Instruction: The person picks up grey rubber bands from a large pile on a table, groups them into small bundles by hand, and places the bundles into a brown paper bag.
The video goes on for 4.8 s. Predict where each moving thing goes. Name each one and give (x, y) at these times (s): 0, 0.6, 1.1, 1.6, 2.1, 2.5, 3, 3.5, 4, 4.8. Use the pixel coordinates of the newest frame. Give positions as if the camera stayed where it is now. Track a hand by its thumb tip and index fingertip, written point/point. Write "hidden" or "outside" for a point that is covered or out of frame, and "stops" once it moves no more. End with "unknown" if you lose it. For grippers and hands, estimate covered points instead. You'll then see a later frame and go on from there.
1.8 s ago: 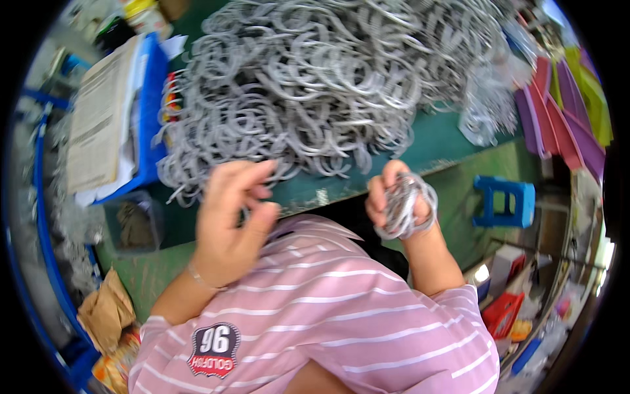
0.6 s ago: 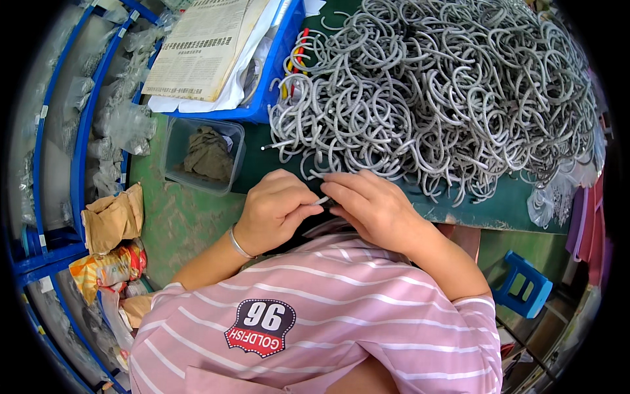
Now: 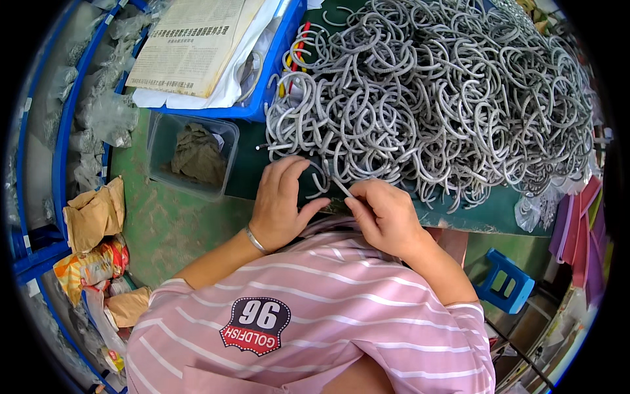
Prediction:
grey curved band: (317, 184) (321, 205) (328, 212) (337, 208) (333, 204) (338, 205) (337, 203) (300, 151) (373, 174) hidden
bundle of grey bands: hidden hidden hidden hidden hidden hidden hidden (354, 154) (383, 176) (495, 157)
left hand: (319, 199)/(308, 163) (305, 195)/(307, 189) (323, 197)/(327, 189) (329, 198)/(338, 184) (330, 179)/(326, 173) (330, 220)/(334, 202) (335, 231)/(338, 212) (273, 161)/(282, 158) (358, 176)/(359, 166) (448, 106)/(456, 99)
right hand: (351, 200)/(354, 192) (365, 171)/(367, 165) (348, 154)/(349, 147) (358, 144)/(363, 134) (372, 166)/(372, 157) (372, 176)/(371, 171) (384, 152)/(382, 142) (369, 159)/(369, 154) (381, 184)/(395, 163) (497, 162)/(502, 151)

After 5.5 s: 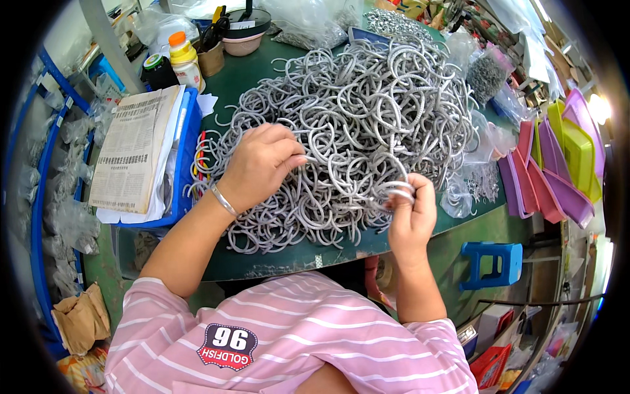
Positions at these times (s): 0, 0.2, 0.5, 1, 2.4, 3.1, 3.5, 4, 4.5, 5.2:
bundle of grey bands: (396, 192) (374, 186) (409, 207) (373, 236) (362, 248) (357, 248) (364, 243) (368, 240) (327, 192) (323, 179)
bundle of grey bands: hidden hidden hidden hidden hidden hidden hidden (293, 187) (289, 180) (259, 194)
left hand: (307, 169)/(303, 153) (332, 204)/(334, 174) (299, 137)/(304, 134) (307, 177)/(304, 165) (311, 147)/(320, 148) (291, 157)/(296, 152) (292, 168)/(297, 154) (289, 188)/(286, 178) (290, 180)/(279, 169) (262, 190)/(246, 191)
right hand: (397, 189)/(398, 180) (377, 182)/(381, 172) (399, 187)/(404, 182) (359, 220)/(361, 218) (346, 235)/(352, 231) (347, 237)/(350, 233) (349, 233)/(354, 227) (354, 229)/(358, 226) (343, 179)/(326, 153) (331, 158)/(326, 143)

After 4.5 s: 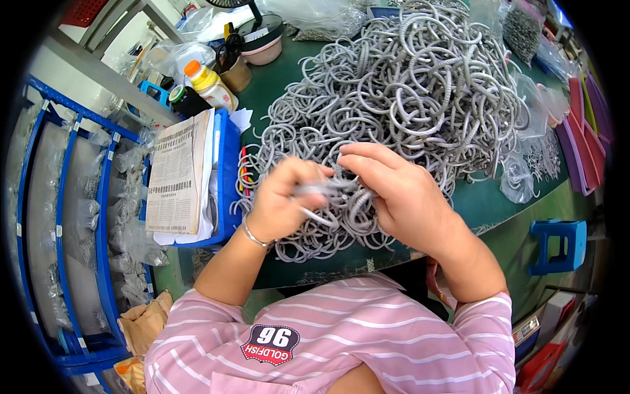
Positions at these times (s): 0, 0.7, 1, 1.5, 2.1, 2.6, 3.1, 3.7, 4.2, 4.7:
bundle of grey bands: (360, 202) (358, 186) (357, 180) (356, 171) (351, 153) (363, 176) (379, 194) (367, 195) (380, 216) (358, 237)
bundle of grey bands: (317, 195) (297, 208) (319, 219) (321, 213) (323, 205) (347, 217) (320, 209) (311, 233) (305, 214) (285, 216)
left hand: (317, 195)/(306, 184) (300, 203)/(283, 206) (323, 216)/(307, 214) (345, 204)/(346, 201) (326, 188)/(322, 182) (359, 204)/(349, 191) (333, 186)/(331, 182) (322, 212)/(325, 204) (309, 211)/(309, 208) (279, 200)/(284, 198)
right hand: (378, 184)/(352, 160) (370, 158)/(362, 143) (364, 155)/(352, 147) (369, 162)/(349, 157) (359, 153)/(350, 135) (382, 168)/(362, 155) (389, 198)/(375, 161) (375, 199)/(362, 183) (380, 217)/(363, 206) (362, 232)/(346, 210)

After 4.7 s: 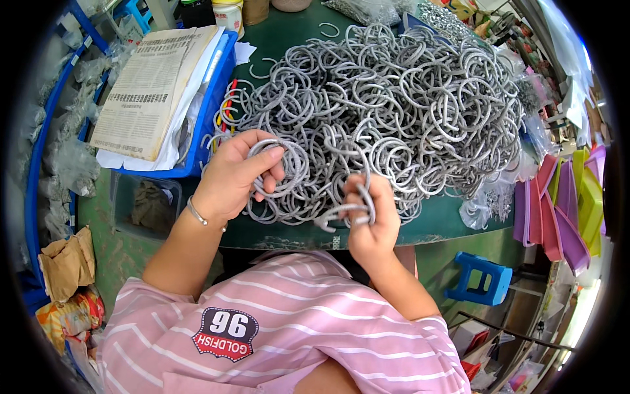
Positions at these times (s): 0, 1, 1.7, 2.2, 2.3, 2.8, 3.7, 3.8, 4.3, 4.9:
bundle of grey bands: (349, 210) (370, 241) hidden hidden hidden hidden hidden hidden hidden hidden
bundle of grey bands: hidden hidden hidden hidden hidden hidden (260, 243) (259, 252) (270, 232) (276, 238)
bundle of grey bands: hidden hidden hidden hidden hidden hidden (242, 215) (239, 215) (251, 212) (254, 221)
left hand: (278, 146)/(280, 146) (336, 214)/(347, 200) (295, 161)/(299, 161) (263, 206)/(260, 204) (253, 218)/(248, 216) (266, 219)/(259, 203) (249, 225)/(247, 210) (248, 227)/(249, 217) (253, 218)/(248, 213) (235, 177)/(233, 196)
right hand: (350, 206)/(348, 178) (364, 237)/(363, 228) (400, 262)/(408, 257) (335, 252)/(336, 244) (305, 247)/(302, 235) (282, 238)/(272, 219) (271, 246)/(283, 248) (272, 257)/(282, 254) (278, 232)/(288, 231) (291, 240)/(286, 220)

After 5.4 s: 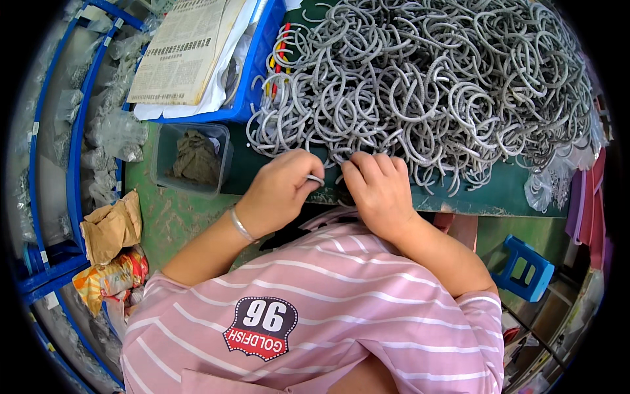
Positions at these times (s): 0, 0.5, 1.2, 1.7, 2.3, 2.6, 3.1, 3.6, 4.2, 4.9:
bundle of grey bands: (346, 189) (361, 183) (377, 193) (374, 201) (379, 208) (371, 206) (358, 201) (372, 232) (366, 202) (387, 246)
bundle of grey bands: (315, 179) (317, 173) (319, 162) (314, 181) (324, 170) (330, 165) (311, 160) (293, 187) (324, 178) (332, 174)
left hand: (316, 181)/(315, 176) (316, 176)/(320, 166) (301, 151)/(326, 151) (329, 182)/(330, 171) (372, 205)/(375, 195) (341, 152)/(343, 153) (317, 150)/(325, 145) (287, 175)/(294, 166) (319, 176)/(328, 167) (342, 164)/(329, 157)
right hand: (353, 185)/(349, 166) (370, 176)/(362, 161) (385, 194)/(385, 184) (376, 197)/(383, 192) (390, 216)/(384, 208) (392, 220)/(386, 206) (372, 213)/(370, 201) (382, 226)/(384, 222) (380, 208)/(374, 197) (395, 240)/(389, 236)

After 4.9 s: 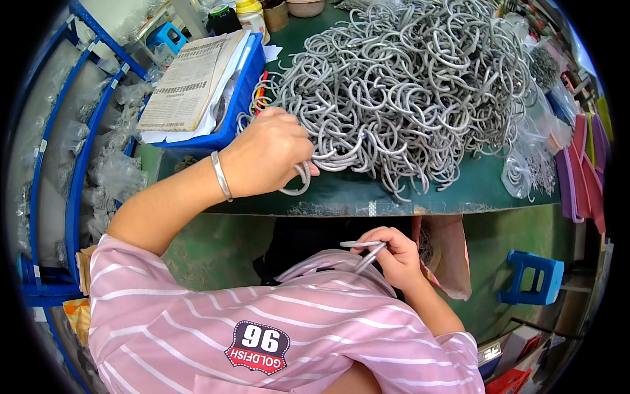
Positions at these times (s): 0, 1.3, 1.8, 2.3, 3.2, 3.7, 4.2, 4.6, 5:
bundle of grey bands: (364, 252) (358, 225) (350, 215) (350, 218) (449, 239) hidden hidden hidden hidden
bundle of grey bands: (298, 179) (310, 213) (240, 185) (223, 184) (341, 218) hidden hidden hidden hidden
left hand: (307, 171)/(294, 163) (309, 226)/(307, 219) (232, 161)/(243, 168) (206, 159)/(219, 162) (352, 214)/(362, 205) (448, 253)/(444, 254) (378, 237)/(381, 232) (273, 202)/(239, 174) (272, 196)/(237, 167)
right hand: (372, 246)/(364, 242) (350, 212)/(355, 204) (355, 208)/(355, 198) (358, 215)/(357, 207) (453, 225)/(452, 223) (446, 252)/(453, 241) (428, 208)/(427, 203) (281, 189)/(247, 166) (289, 182)/(248, 166)

